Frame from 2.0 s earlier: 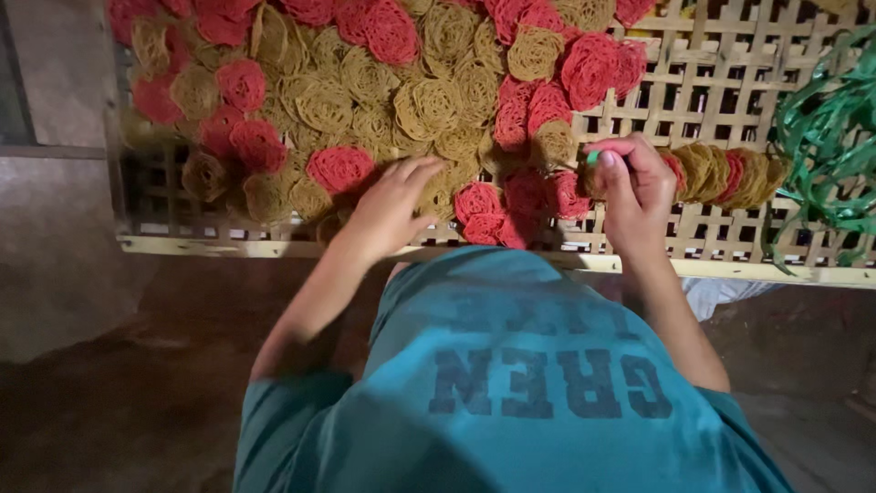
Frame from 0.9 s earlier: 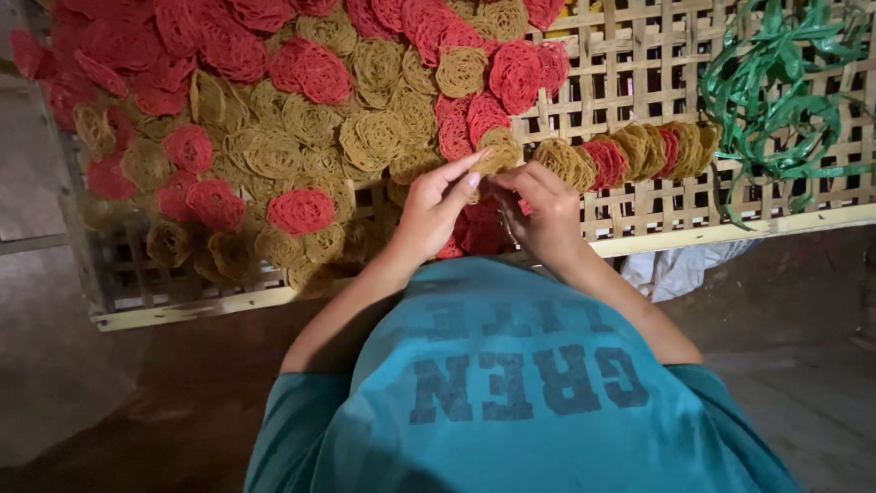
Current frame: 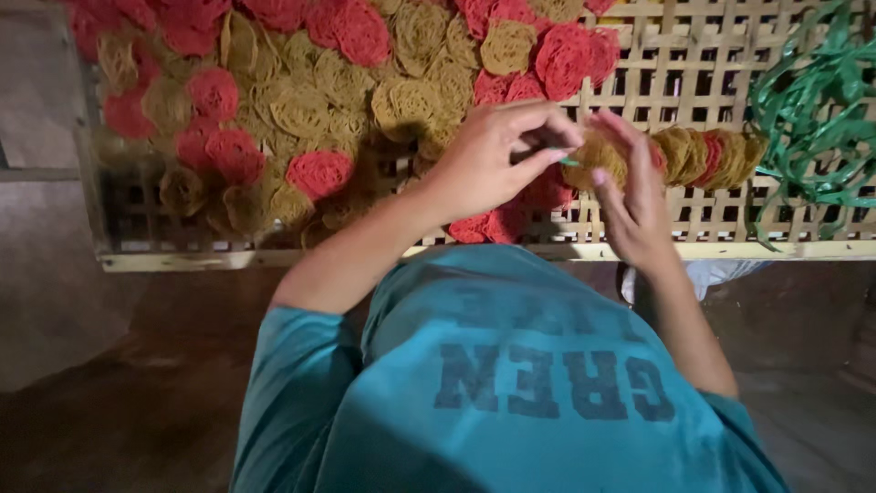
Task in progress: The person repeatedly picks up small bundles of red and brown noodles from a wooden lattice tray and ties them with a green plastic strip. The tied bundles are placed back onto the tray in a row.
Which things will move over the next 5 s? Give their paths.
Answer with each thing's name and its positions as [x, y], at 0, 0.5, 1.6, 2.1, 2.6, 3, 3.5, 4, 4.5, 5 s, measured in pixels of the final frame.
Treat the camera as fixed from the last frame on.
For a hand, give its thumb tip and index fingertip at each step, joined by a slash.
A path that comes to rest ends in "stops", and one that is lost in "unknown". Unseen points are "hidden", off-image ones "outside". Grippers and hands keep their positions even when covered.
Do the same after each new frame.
green plastic threading strip: [568, 162] [576, 157] [536, 159] [532, 150] [539, 156] hidden hidden hidden hidden [569, 158]
brown noodle bundle: hidden hidden [525, 142] [531, 142] [533, 145] [535, 145] [539, 146] [533, 165] [580, 160] [572, 168]
left hand: [561, 155]/[571, 146] [422, 190]/[453, 169] [505, 143]/[507, 122] [516, 147]/[524, 117] [524, 152]/[531, 120] [526, 152]/[533, 121] [531, 172]/[534, 139] [524, 167]/[543, 146] [567, 158]/[567, 146] [546, 164]/[552, 140]
right hand: [597, 172]/[605, 134] [592, 162]/[596, 160] [546, 167]/[554, 163] [544, 161]/[548, 155] [551, 156]/[560, 160] [551, 155]/[563, 162] [547, 160]/[558, 161] [549, 164]/[557, 164] [588, 163]/[598, 167] [587, 154]/[581, 161]

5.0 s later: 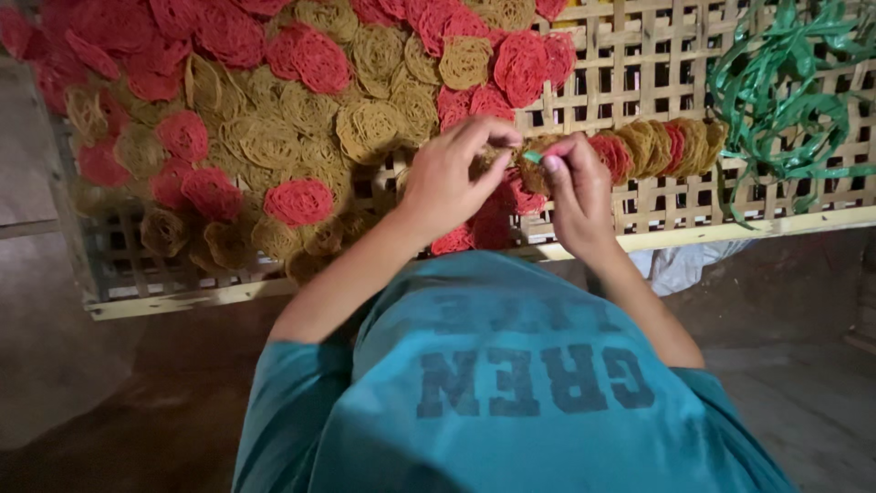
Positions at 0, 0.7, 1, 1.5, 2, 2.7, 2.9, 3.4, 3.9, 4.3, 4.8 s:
green plastic threading strip: [532, 157] [485, 177] [487, 180] hidden hidden [510, 172] [509, 177] [502, 171] [496, 176] [500, 178] [506, 180]
brown noodle bundle: hidden [467, 171] [482, 162] [488, 161] [492, 165] [458, 181] [465, 183] [465, 196] [484, 163] [490, 162] [496, 166]
left hand: [511, 167]/[513, 143] [446, 152]/[464, 126] [465, 157]/[478, 121] [471, 173]/[490, 129] [478, 177]/[487, 151] [479, 181]/[481, 173] [500, 179]/[497, 178] [466, 150]/[482, 160] [478, 176]/[487, 130] [485, 174]/[492, 129] [480, 184]/[493, 131]
right hand: [549, 153]/[545, 159] [499, 186]/[503, 181] [497, 183]/[503, 189] [496, 180]/[507, 182] [498, 180]/[509, 179] [521, 176]/[516, 177] [516, 182]/[513, 182] [515, 176]/[520, 172] [508, 183]/[512, 177] [506, 184]/[507, 175] [517, 193]/[503, 159]

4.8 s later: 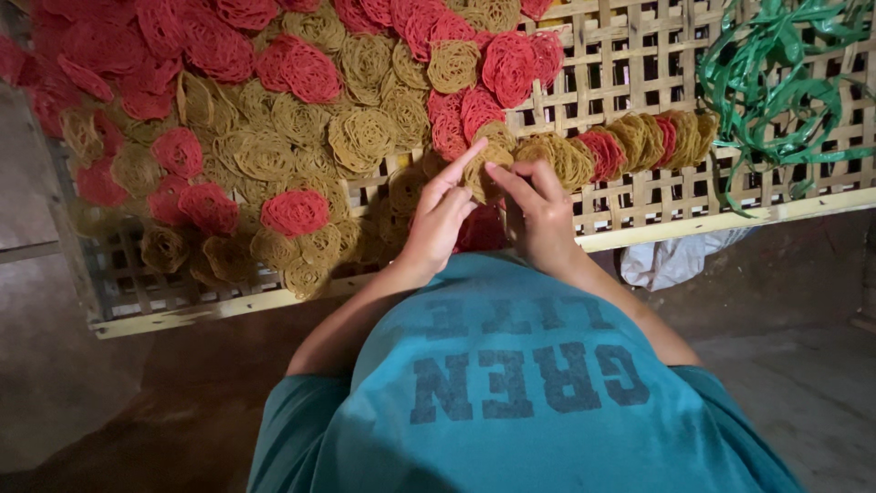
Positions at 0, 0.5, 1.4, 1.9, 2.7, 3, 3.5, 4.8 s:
green plastic threading strip: [496, 186] [501, 188] [532, 165] [485, 172] [525, 154] [526, 160] [493, 160] hidden
brown noodle bundle: [486, 173] [519, 187] [525, 177] hidden hidden hidden hidden hidden
brown noodle bundle: hidden hidden [241, 87] [403, 118] [481, 196] stops
red noodle bundle: [480, 108] [480, 108] [480, 108] [480, 108] [480, 108] [483, 123] [477, 132] [514, 178]
left hand: [472, 191]/[482, 139] [491, 189]/[487, 157] [279, 104]/[249, 77] [379, 122]/[379, 96] [440, 146]/[447, 122] [463, 158]/[487, 118] [459, 153]/[461, 143] [508, 206]/[516, 199]
right hand: [508, 199]/[492, 167] [536, 202]/[520, 180] [545, 170]/[528, 157] [507, 175]/[509, 167] [540, 159]/[543, 157] [544, 165]/[548, 163] [512, 166]/[516, 161] [532, 185]/[539, 185]

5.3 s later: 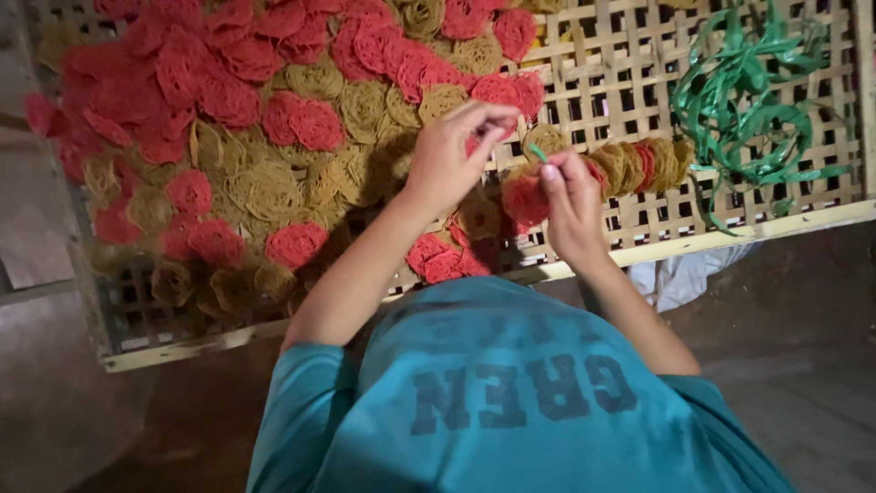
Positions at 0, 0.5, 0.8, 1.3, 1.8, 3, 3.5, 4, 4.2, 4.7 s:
green plastic threading strip: [538, 153] [529, 158] [518, 160] [501, 171] [511, 190] [475, 195] [481, 202] [488, 209] [490, 207] [497, 202]
strung row of red and brown noodle bundles: [612, 170] [621, 172] [619, 177] [614, 179] [628, 173] [616, 178] [616, 192] [604, 197] [600, 205] [617, 206]
red noodle bundle: [494, 95] [501, 111] [497, 133] [501, 163] [533, 188] hidden hidden hidden hidden hidden
brown noodle bundle: hidden hidden hidden hidden hidden [462, 180] [470, 200] [506, 215] [512, 217] hidden
left hand: [510, 128]/[520, 113] [490, 133]/[478, 108] [494, 147]/[490, 125] [490, 191]/[491, 152] [495, 183]/[499, 178] [436, 178]/[450, 173] [452, 211]/[461, 192] [485, 209]/[472, 199] [513, 212]/[501, 197] [349, 193]/[343, 165]
right hand: [545, 164]/[537, 167] [540, 170]/[543, 166] [531, 171]/[536, 166] [508, 180]/[513, 173] [538, 206]/[535, 188] [493, 202]/[492, 194] [479, 208]/[488, 198] [524, 219]/[516, 208] [532, 216]/[529, 191] [512, 203]/[511, 202]

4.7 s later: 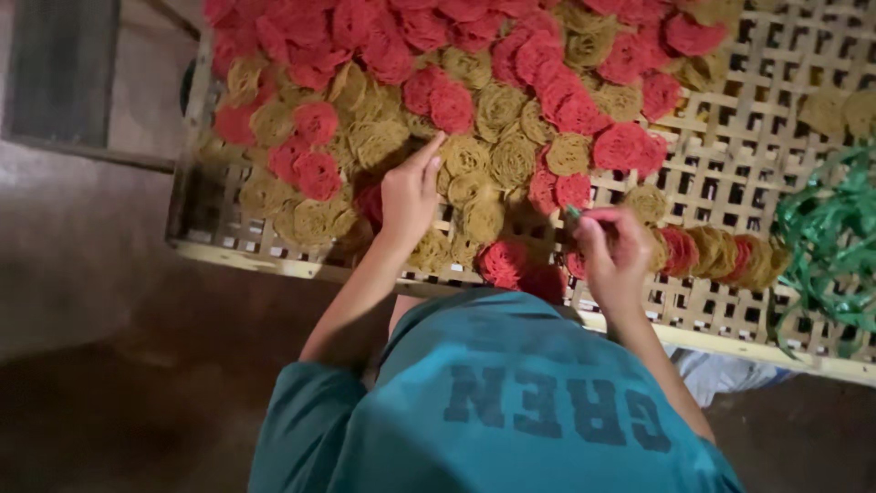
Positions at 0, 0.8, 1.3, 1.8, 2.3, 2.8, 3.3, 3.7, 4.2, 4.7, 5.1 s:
green plastic threading strip: [572, 214] [548, 209] hidden hidden hidden [578, 210] [546, 216] [552, 217] [560, 219] [568, 222] [573, 214]
strung row of red and brown noodle bundles: [691, 252] [693, 243] [697, 243] [684, 239] [685, 245] [677, 247] [685, 243] [688, 246] [685, 246] [682, 245] [668, 247]
brown noodle bundle: hidden [549, 202] [551, 205] [557, 217] [585, 241] hidden hidden hidden hidden hidden hidden
brown noodle bundle: hidden hidden hidden hidden hidden hidden [528, 194] [543, 204] [550, 220] [584, 229] [572, 238]
left hand: [433, 163]/[436, 137] [535, 204]/[551, 179] [539, 207]/[555, 182] [544, 219]/[559, 200] [578, 228]/[581, 220] [439, 176]/[427, 152] [510, 193]/[518, 172] [528, 207]/[533, 181] [538, 219]/[549, 203] [559, 213]/[554, 201] [451, 209]/[456, 167]
right hand: [587, 219]/[586, 218] [561, 215]/[566, 220] [561, 216]/[571, 218] [564, 220]/[571, 221] [602, 231]/[620, 204] [588, 220]/[584, 221] [557, 223]/[561, 215] [556, 222]/[562, 217] [563, 221]/[570, 219] [594, 236]/[609, 200] [582, 220]/[582, 220]

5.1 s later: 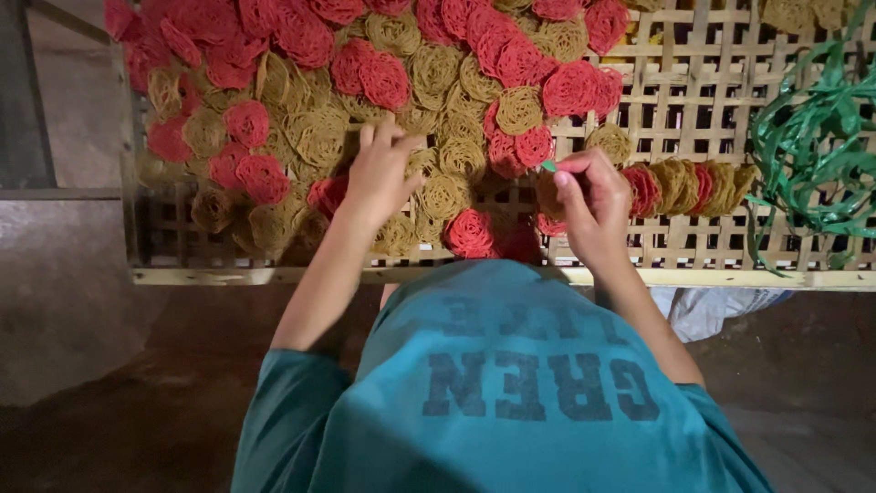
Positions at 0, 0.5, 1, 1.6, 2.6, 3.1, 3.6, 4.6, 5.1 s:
green plastic threading strip: [549, 167] [502, 177] [524, 172] [552, 167] [513, 163] [527, 167] [542, 172] [520, 176] [523, 173]
brown noodle bundle: hidden [478, 164] [512, 176] hidden hidden hidden hidden hidden hidden
brown noodle bundle: hidden hidden hidden hidden [503, 163] [535, 175] [551, 184] hidden hidden
brown noodle bundle: hidden hidden hidden hidden hidden hidden hidden [487, 159] [518, 165]
left hand: [423, 180]/[421, 134] [469, 157]/[470, 138] [495, 180]/[516, 161] [547, 163]/[551, 149] [495, 161]/[513, 132] [525, 178]/[539, 150] [533, 165]/[536, 156] [463, 157]/[481, 149] [503, 169]/[521, 137]
right hand: [559, 172]/[560, 172] [516, 186]/[521, 179] [523, 181]/[537, 162] [560, 172]/[562, 158] [527, 174]/[535, 171] [541, 172]/[551, 175] [581, 181]/[576, 166] [531, 185]/[534, 182] [532, 178]/[535, 179]

